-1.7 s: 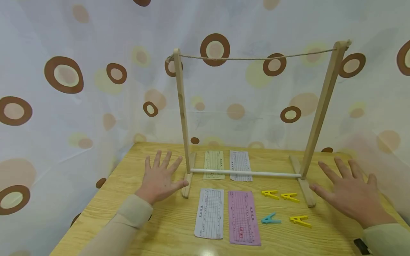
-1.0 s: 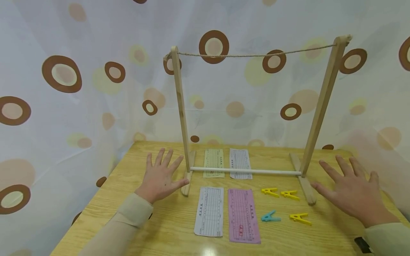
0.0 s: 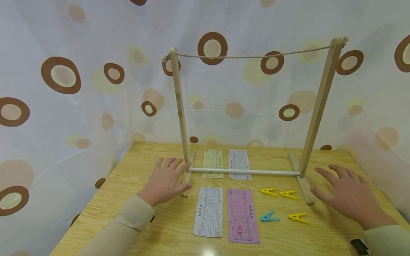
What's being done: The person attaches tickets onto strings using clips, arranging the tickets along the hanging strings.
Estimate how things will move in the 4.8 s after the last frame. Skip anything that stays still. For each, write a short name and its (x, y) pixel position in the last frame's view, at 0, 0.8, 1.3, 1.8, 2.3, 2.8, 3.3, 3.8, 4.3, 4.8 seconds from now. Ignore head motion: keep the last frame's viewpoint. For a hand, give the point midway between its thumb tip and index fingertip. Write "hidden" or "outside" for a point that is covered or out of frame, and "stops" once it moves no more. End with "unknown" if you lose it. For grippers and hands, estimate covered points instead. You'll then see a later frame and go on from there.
white paper ticket: (209, 213) (209, 213) (209, 213) (209, 213) (212, 211) (211, 210) (215, 207) (215, 201) (210, 193) (217, 173)
yellow clothespin: (288, 195) (288, 195) (288, 195) (288, 195) (288, 195) (288, 195) (289, 194) (291, 193) (296, 185) (300, 172)
left hand: (197, 172) (207, 185) (210, 190) (207, 190) (205, 189) (210, 187) (209, 186) (210, 179) (208, 170) (211, 160)
right hand: (312, 178) (300, 184) (296, 191) (295, 194) (293, 195) (293, 195) (295, 194) (296, 191) (299, 182) (304, 170)

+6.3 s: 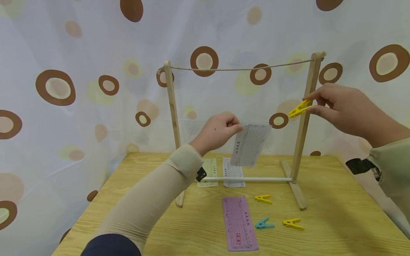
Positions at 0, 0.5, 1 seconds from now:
white paper ticket: (249, 145) (265, 128) (277, 110)
yellow clothespin: (300, 109) (305, 81) (304, 58)
left hand: (243, 129) (258, 112) (267, 93)
right hand: (308, 109) (315, 81) (315, 57)

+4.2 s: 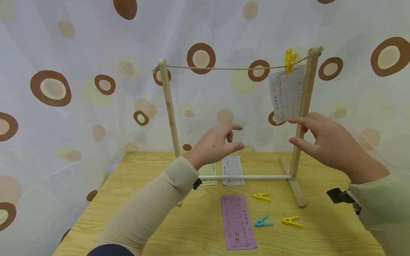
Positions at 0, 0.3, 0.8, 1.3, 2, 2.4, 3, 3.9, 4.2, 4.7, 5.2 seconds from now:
pink paper ticket: (238, 222) (238, 222) (238, 222) (238, 222) (238, 221) (237, 220) (238, 208) (232, 192) (229, 186) (226, 178) (230, 168)
yellow clothespin: (262, 197) (262, 197) (262, 197) (262, 197) (262, 197) (261, 197) (263, 196) (265, 184) (265, 177) (268, 163) (271, 145)
left hand: (247, 136) (240, 149) (236, 177) (230, 199) (230, 200) (229, 201) (228, 191) (224, 176) (223, 171) (221, 165) (223, 154)
right hand: (291, 132) (285, 148) (276, 172) (272, 194) (268, 196) (268, 196) (271, 195) (270, 181) (271, 174) (274, 159) (278, 141)

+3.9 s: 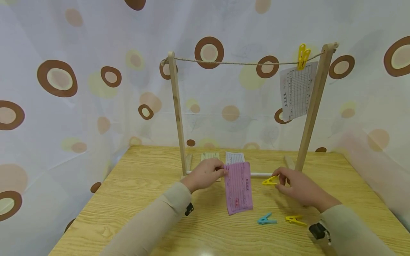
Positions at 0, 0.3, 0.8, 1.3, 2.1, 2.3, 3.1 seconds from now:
pink paper ticket: (238, 188) (235, 182) (233, 174) (238, 164) (246, 141) (249, 134) (256, 108)
yellow clothespin: (271, 181) (271, 175) (275, 161) (280, 142) (282, 108) (283, 91) (282, 57)
left hand: (229, 173) (228, 168) (226, 162) (229, 151) (235, 127) (238, 120) (244, 96)
right hand: (275, 179) (276, 172) (280, 156) (286, 139) (292, 106) (294, 90) (294, 52)

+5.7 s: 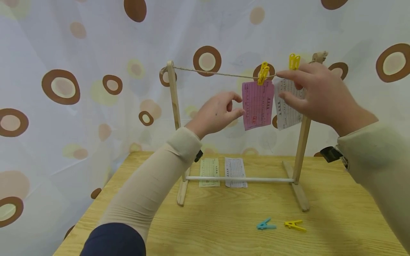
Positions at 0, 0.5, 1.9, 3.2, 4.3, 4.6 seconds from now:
white paper ticket: (236, 172) (236, 172) (236, 172) (237, 180) (233, 208) (230, 212)
left hand: (246, 108) (242, 124) (239, 175) (238, 181) (232, 203) (228, 209)
right hand: (281, 88) (284, 111) (291, 192) (296, 218) (298, 220) (300, 220)

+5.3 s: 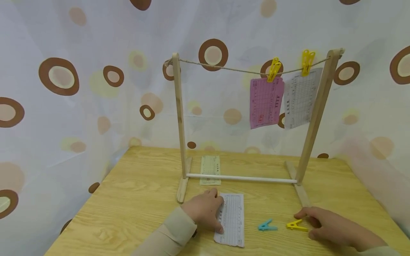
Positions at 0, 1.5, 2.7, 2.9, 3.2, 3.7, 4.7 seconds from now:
yellow clothespin: (297, 225) (297, 225) (297, 225) (296, 222) (297, 221) (296, 218) (297, 202)
left hand: (228, 214) (224, 200) (228, 197) (227, 197) (228, 197) (230, 195) (231, 184)
right hand: (301, 222) (301, 219) (302, 218) (302, 218) (302, 217) (301, 212) (303, 199)

